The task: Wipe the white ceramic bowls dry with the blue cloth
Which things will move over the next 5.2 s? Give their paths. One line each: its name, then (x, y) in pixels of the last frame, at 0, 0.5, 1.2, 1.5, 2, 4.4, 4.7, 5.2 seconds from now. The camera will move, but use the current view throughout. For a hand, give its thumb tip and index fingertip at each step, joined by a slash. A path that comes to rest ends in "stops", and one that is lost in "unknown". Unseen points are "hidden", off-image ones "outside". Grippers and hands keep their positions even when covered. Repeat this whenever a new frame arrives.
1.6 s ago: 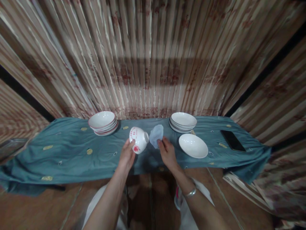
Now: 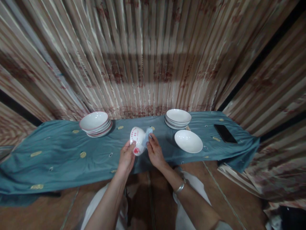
white bowl with red flowers and lettering: (138, 141) (133, 141) (142, 144) (141, 141) (134, 138) (137, 137) (146, 139) (158, 136)
light blue cloth: (148, 136) (143, 143) (149, 141) (150, 144) (140, 151) hidden (160, 142) (173, 136)
left hand: (137, 141)/(137, 137) (134, 141)/(133, 138) (143, 145)/(144, 141) (141, 143)/(141, 139) (136, 142)/(137, 138) (143, 149)/(149, 143) (152, 154)/(159, 148) (163, 152)/(169, 143)
right hand: (147, 143)/(144, 136) (144, 146)/(140, 143) (150, 136)/(146, 132) (149, 138)/(145, 140) (143, 146)/(140, 150) unknown

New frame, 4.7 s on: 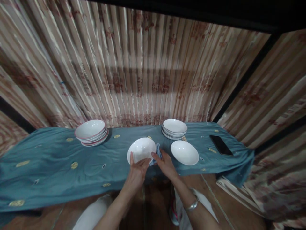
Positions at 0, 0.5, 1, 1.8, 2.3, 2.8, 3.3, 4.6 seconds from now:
white bowl with red flowers and lettering: (142, 150) (152, 147) (182, 144) (186, 150) (185, 150) (185, 153) stops
light blue cloth: (156, 153) (170, 147) (201, 144) (202, 148) (200, 148) (201, 149) (158, 159) hidden
left hand: (147, 165)/(155, 159) (159, 164)/(165, 154) (181, 158)/(168, 137) (186, 160)/(173, 145) (184, 161)/(172, 146) (183, 164)/(170, 147) (152, 161)/(145, 146) (99, 147)/(95, 144)
right hand: (153, 152)/(152, 153) (166, 149)/(164, 152) (196, 145)/(195, 151) (200, 150)/(200, 152) (198, 150)/(198, 152) (199, 145)/(197, 148) (158, 152)/(156, 153) unknown

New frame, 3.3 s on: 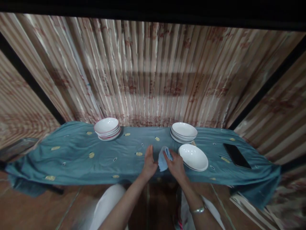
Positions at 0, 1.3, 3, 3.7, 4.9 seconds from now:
white floral bowl with red rim: (106, 126) (106, 126) (139, 147) (147, 150) (152, 152)
light blue cloth: (164, 158) hidden (155, 151) (140, 158) (144, 153)
left hand: (158, 160)/(153, 145) (112, 141)/(109, 138) (131, 146)/(132, 144) (138, 147)/(140, 146) (142, 148)/(144, 146)

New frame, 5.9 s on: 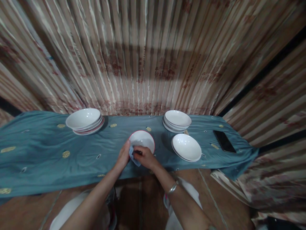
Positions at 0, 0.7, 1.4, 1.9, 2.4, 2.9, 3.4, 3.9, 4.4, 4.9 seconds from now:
white floral bowl with red rim: (142, 145) (143, 148) (142, 146) (139, 137) (141, 146) (139, 142) (135, 135) (137, 142) (138, 140) (132, 134)
light blue cloth: (134, 155) (142, 139) (151, 144) (147, 146) (151, 138) (148, 142) (136, 152) (147, 144) (148, 142) (135, 158)
left hand: (130, 140)/(134, 142) (135, 144)/(136, 137) (135, 145)/(130, 138) (133, 140)/(127, 134) (137, 145)/(138, 139) (135, 143)/(134, 140) (132, 140)/(129, 137) (134, 143)/(132, 137) (134, 143)/(133, 140) (129, 139)/(126, 137)
right hand: (134, 154)/(129, 153) (145, 134)/(142, 130) (153, 141)/(153, 142) (148, 142)/(147, 147) (154, 137)/(152, 139) (149, 138)/(150, 143) (138, 147)/(138, 150) (149, 139)/(149, 142) (149, 138)/(150, 142) (134, 149)/(136, 154)

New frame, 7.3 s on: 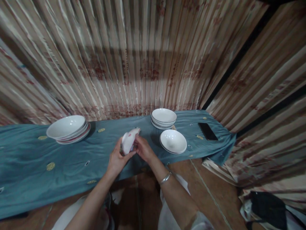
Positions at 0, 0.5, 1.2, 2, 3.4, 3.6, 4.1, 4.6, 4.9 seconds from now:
white floral bowl with red rim: (130, 141) (134, 141) (115, 146) (119, 149) (116, 152) (116, 153) (118, 152) (122, 147) (128, 144)
light blue cloth: (134, 146) (145, 147) (135, 150) (115, 140) (123, 139) (116, 139) (124, 139) (131, 134) (135, 132)
left hand: (135, 151)/(126, 137) (121, 142)/(118, 137) (103, 144)/(107, 138) (122, 154)/(122, 144) (114, 163)/(117, 146) (115, 164)/(117, 150) (113, 165)/(118, 151) (115, 161)/(120, 150) (124, 159)/(127, 153)
right hand: (135, 135)/(131, 138) (143, 133)/(141, 134) (134, 139)/(139, 148) (120, 145)/(117, 135) (125, 139)/(121, 133) (118, 148)/(114, 139) (126, 139)/(121, 134) unknown

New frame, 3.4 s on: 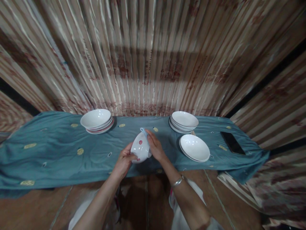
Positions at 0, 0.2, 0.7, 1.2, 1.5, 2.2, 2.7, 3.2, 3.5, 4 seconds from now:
white floral bowl with red rim: (141, 148) (140, 149) (142, 148) (146, 144) (150, 142) (145, 143) stops
light blue cloth: (145, 136) (140, 135) (147, 136) (153, 133) (157, 131) (147, 132) (147, 131) (155, 134) (149, 132) (146, 132)
left hand: (139, 158)/(141, 142) (139, 159)/(141, 146) (137, 159)/(142, 148) (139, 156)/(144, 147) (145, 155)/(148, 151) (141, 142)/(143, 140) (140, 141)/(141, 142) (137, 141)/(139, 142) (138, 142)/(141, 143) (139, 141)/(142, 142)
right hand: (148, 136)/(143, 130) (142, 145)/(138, 135) (149, 136)/(144, 131) unknown

